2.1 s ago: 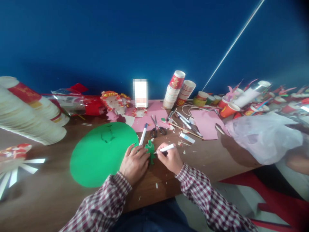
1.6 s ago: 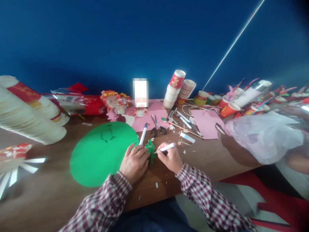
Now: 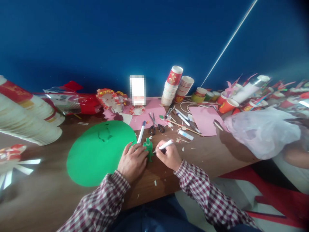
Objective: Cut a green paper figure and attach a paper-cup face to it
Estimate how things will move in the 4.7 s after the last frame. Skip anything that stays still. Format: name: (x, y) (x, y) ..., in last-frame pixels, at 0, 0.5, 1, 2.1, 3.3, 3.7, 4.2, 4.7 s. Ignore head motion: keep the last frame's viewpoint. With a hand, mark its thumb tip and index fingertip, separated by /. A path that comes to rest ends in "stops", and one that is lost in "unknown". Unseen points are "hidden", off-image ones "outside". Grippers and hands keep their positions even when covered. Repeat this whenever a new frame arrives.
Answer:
white marker pen: (164, 146) (164, 146) (164, 146) (163, 145) (170, 142) (161, 144) stops
left hand: (146, 157)/(150, 153) (146, 157)/(150, 153) (146, 157)/(149, 153) (146, 157)/(150, 153) (146, 157)/(150, 153) (145, 156)/(147, 152) (136, 149)/(139, 147) (111, 142)/(111, 135)
right hand: (157, 149)/(158, 151) (157, 149)/(158, 152) (158, 150)/(159, 152) (157, 147)/(158, 149) (162, 142)/(161, 143) (166, 144)/(159, 135) (168, 143)/(161, 134) (165, 142)/(158, 137)

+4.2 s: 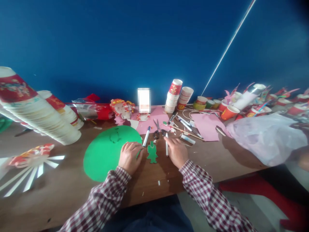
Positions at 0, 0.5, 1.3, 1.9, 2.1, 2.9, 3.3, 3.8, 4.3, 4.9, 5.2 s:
red-fringed paper-cup face: (143, 117) (143, 117) (143, 117) (142, 120) (140, 133) (145, 131) (148, 127) (150, 127) (145, 125) stops
left hand: (142, 150)/(145, 149) (121, 143)/(120, 138) (116, 145)/(113, 138) (127, 141)/(124, 134) (140, 138)/(135, 131) (143, 133)/(140, 133) (143, 126)/(145, 126) (150, 131)/(148, 129) (144, 129)/(143, 127) (147, 132)/(145, 129) (146, 132)/(144, 129)
right hand: (171, 146)/(164, 137) (167, 144)/(161, 139) (142, 116)/(148, 112) (146, 117)/(148, 116) (144, 129)/(146, 128) (152, 142)/(152, 140) (149, 134)/(153, 127) (150, 134)/(153, 127) (147, 134)/(148, 131) (150, 133)/(153, 136) (149, 134)/(150, 136)

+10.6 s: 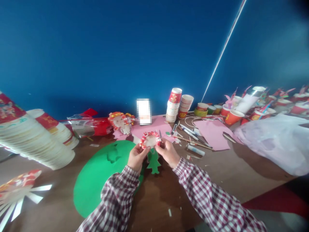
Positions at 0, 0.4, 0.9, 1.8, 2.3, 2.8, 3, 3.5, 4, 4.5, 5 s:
green paper figure: (154, 162) (154, 162) (153, 161) (154, 161) (155, 162) (145, 161) (143, 162) (143, 163) (147, 165) (148, 167) (155, 170)
red-fringed paper-cup face: (151, 140) (149, 141) (148, 142) (149, 142) (149, 142) (141, 139) (143, 142) (143, 142) (146, 143) (148, 144) (153, 142)
left hand: (151, 147)/(148, 143) (150, 147)/(147, 144) (150, 147)/(147, 143) (151, 147)/(147, 144) (151, 147)/(147, 144) (143, 144)/(140, 140) (143, 147)/(140, 142) (144, 147)/(140, 142) (146, 148)/(143, 144) (149, 151)/(145, 144) (152, 152)/(149, 145)
right hand: (155, 146)/(156, 145) (154, 147)/(154, 144) (155, 152)/(155, 146) (155, 151)/(153, 145) (155, 151)/(153, 145) (154, 152)/(152, 144) (154, 152)/(153, 144) (154, 151)/(153, 145) (151, 153)/(152, 146) (152, 151)/(152, 146) (155, 147)/(156, 144)

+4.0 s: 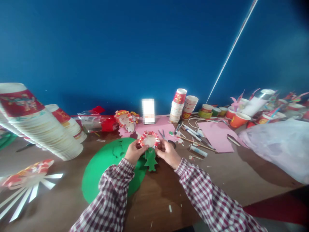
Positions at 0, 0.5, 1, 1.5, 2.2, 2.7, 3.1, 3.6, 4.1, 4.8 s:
red-fringed paper-cup face: (150, 140) (152, 142) (156, 140) (155, 147) (162, 195) (168, 198) (172, 196) stops
white and blue glue tube: (198, 151) (198, 151) (198, 151) (198, 151) (197, 150) (184, 161) (177, 165) (177, 175) (174, 183) (172, 184)
left hand: (150, 146)/(146, 142) (153, 148)/(149, 142) (155, 150)/(153, 142) (150, 153)/(156, 149) (164, 194)/(163, 183) (165, 193)/(166, 178) (172, 209)/(176, 193) (177, 213)/(175, 199) (179, 215)/(174, 199) (179, 217)/(173, 202)
right hand: (154, 150)/(155, 143) (155, 149)/(155, 144) (158, 145)/(159, 142) (156, 151)/(156, 147) (199, 152)/(195, 147) (184, 163)/(183, 161) (176, 167)/(175, 163) (177, 180)/(175, 176) (175, 186)/(171, 182) (174, 187)/(169, 184)

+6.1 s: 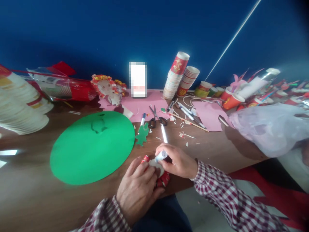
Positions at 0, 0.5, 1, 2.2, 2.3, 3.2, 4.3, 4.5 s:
green paper figure: (142, 134) (142, 134) (142, 134) (142, 134) (142, 134) (142, 134) (146, 142) (146, 142)
white and blue glue tube: (161, 157) (164, 157) (160, 156) (161, 158) (159, 156) (168, 135) (156, 123) (158, 123)
left hand: (165, 188)/(160, 173) (164, 187)/(161, 171) (164, 188)/(160, 172) (164, 186)/(160, 173) (164, 186)/(160, 172) (164, 186)/(163, 170) (142, 151)/(148, 147) (142, 151)/(147, 150)
right hand: (162, 161)/(158, 157) (160, 164)/(162, 159) (155, 162)/(158, 158) (156, 163)/(157, 160) (155, 161)/(157, 157) (164, 135)/(165, 133) (153, 122)/(155, 123) (155, 123)/(157, 124)

